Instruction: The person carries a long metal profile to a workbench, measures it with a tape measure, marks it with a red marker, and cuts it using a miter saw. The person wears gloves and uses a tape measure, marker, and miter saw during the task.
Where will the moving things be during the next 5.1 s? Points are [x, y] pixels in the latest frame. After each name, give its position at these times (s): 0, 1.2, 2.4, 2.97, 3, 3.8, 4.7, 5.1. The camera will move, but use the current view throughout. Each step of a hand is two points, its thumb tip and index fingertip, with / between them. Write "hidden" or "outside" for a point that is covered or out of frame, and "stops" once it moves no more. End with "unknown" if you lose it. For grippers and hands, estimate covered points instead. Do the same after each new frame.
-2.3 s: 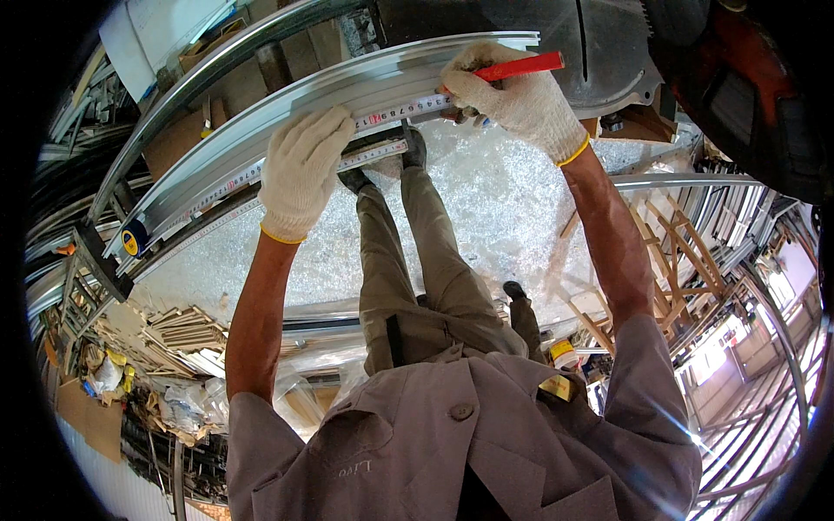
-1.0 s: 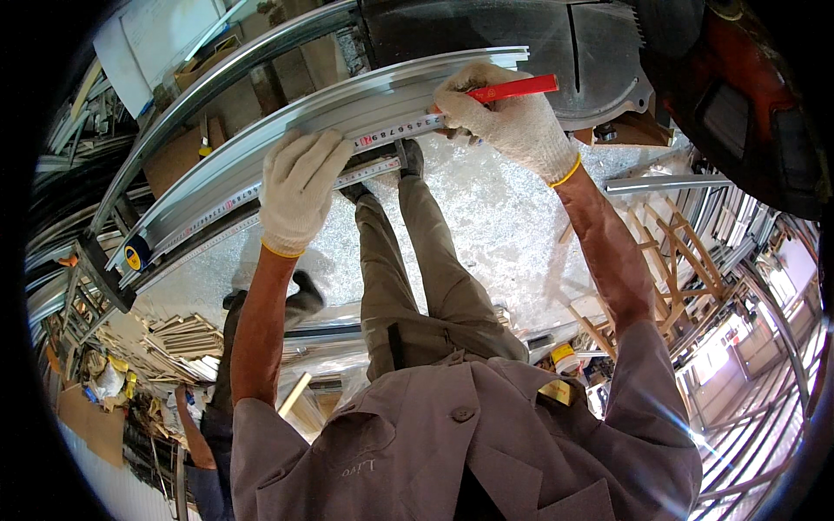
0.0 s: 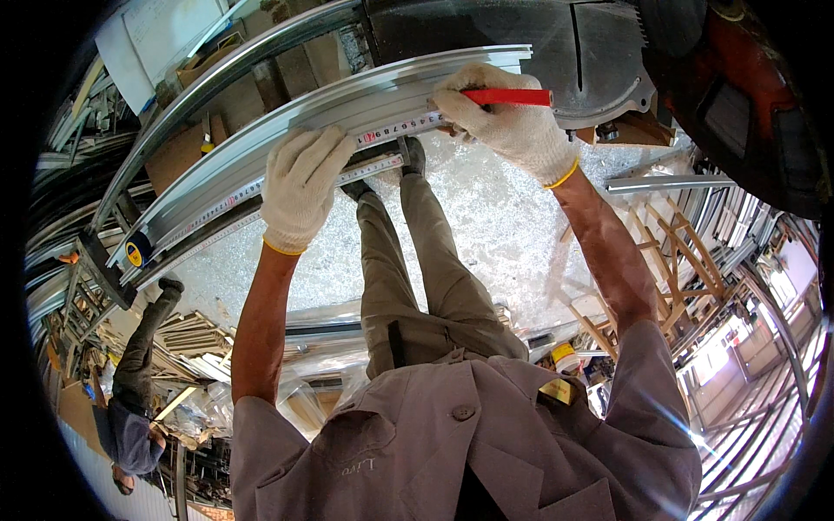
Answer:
long silver metal profile: [322, 115] [322, 115] [322, 117] [288, 145] stops
blue and yellow tape measure: [137, 250] [132, 253] [131, 254] [145, 247] [147, 235] [137, 200] [153, 161] [185, 144]
red marker: [503, 96] [558, 149] [557, 148] [528, 172] [520, 176] [442, 193] [368, 251] [352, 252]
left hand: [332, 164]/[350, 140] [332, 165]/[350, 141] [330, 164]/[348, 143] [277, 199]/[290, 167] [268, 205]/[280, 172] [135, 248]/[134, 216] [167, 155]/[175, 140] [193, 133]/[193, 133]
right hand: [440, 105]/[444, 96] [538, 112]/[539, 98] [534, 110]/[547, 99] [499, 130]/[512, 111] [487, 135]/[500, 113] [388, 146]/[398, 118] [336, 209]/[340, 186] [322, 215]/[329, 190]

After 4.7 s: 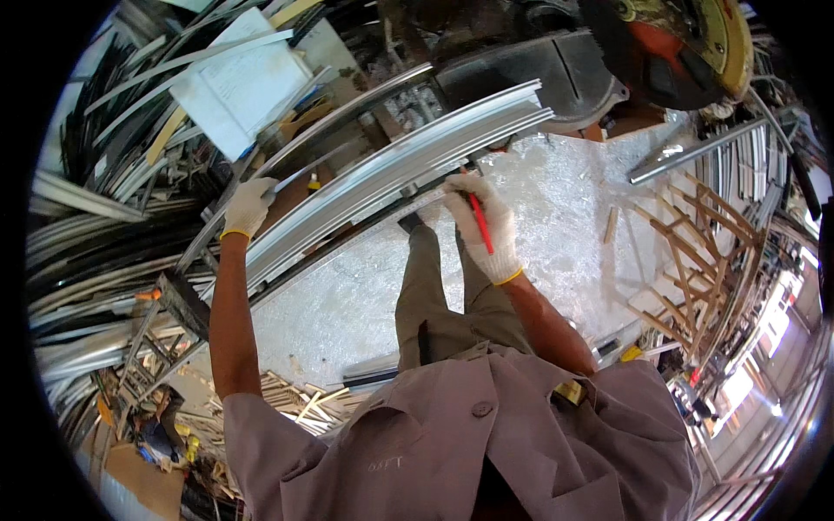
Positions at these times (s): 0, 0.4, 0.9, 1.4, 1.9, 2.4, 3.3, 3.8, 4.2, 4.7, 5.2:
long silver metal profile: [371, 182] [371, 182] [371, 182] [371, 182] [371, 182] [371, 182] [363, 186] [389, 106] [397, 98] [432, 89] [435, 94]
blue and yellow tape measure: [267, 193] [292, 182] [297, 178] [298, 181] [287, 185] [273, 189] [273, 189] hidden hidden hidden hidden
red marker: [480, 220] [466, 227] [468, 223] [465, 219] [426, 211] [317, 161] [327, 161] hidden hidden hidden hidden
left hand: [271, 194]/[275, 183] [291, 177]/[288, 180] [293, 186]/[296, 176] [300, 187]/[302, 180] [309, 176]/[318, 167] [275, 195]/[267, 180] [297, 255]/[269, 218] [350, 161]/[327, 118] [354, 161]/[320, 113] [466, 108]/[448, 48] [459, 109]/[442, 50]
right hand: [452, 199]/[452, 184] [439, 208]/[440, 192] [441, 205]/[440, 190] [439, 205]/[436, 190] [395, 197]/[394, 180] [343, 154]/[347, 149] [330, 234]/[326, 205] [525, 241]/[524, 230] [625, 198]/[620, 191] [736, 75]/[728, 59] outside

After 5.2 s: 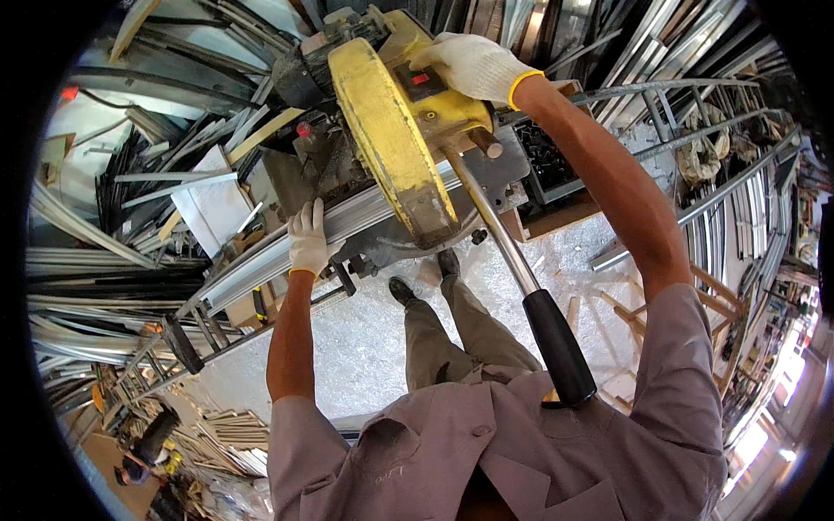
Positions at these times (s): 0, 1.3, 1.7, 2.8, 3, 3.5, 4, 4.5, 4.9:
long silver metal profile: [345, 218] [351, 208] [354, 208] [355, 198] [356, 197] [347, 197] [338, 198] [322, 204] [250, 255]
yellow miter saw: [395, 130] [395, 130] [395, 130] [395, 130] [395, 130] [434, 165] [414, 180] [405, 174] [397, 156]
right hand: [436, 66]/[420, 63] [423, 77]/[412, 59] [419, 76]/[400, 50] [563, 98]/[541, 107] [564, 289]/[570, 222] [593, 280]/[558, 238] [519, 374]/[509, 332] [528, 346]/[512, 316] [530, 345]/[499, 318]

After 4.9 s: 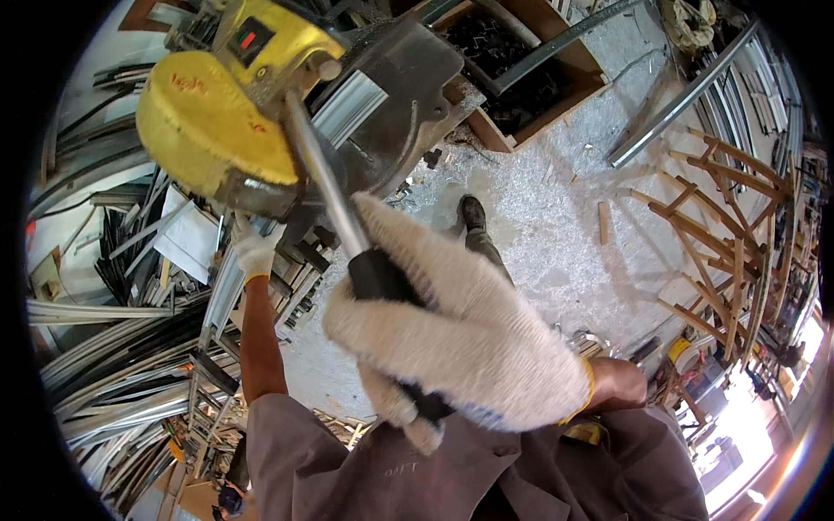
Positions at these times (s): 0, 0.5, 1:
long silver metal profile: [235, 267] [335, 120] [336, 114]
left hand: [281, 226]/[237, 205] [269, 237]/[249, 230] [266, 234]/[244, 227]
right hand: [343, 316]/[337, 269] [377, 341]/[371, 244] [382, 344]/[382, 223]

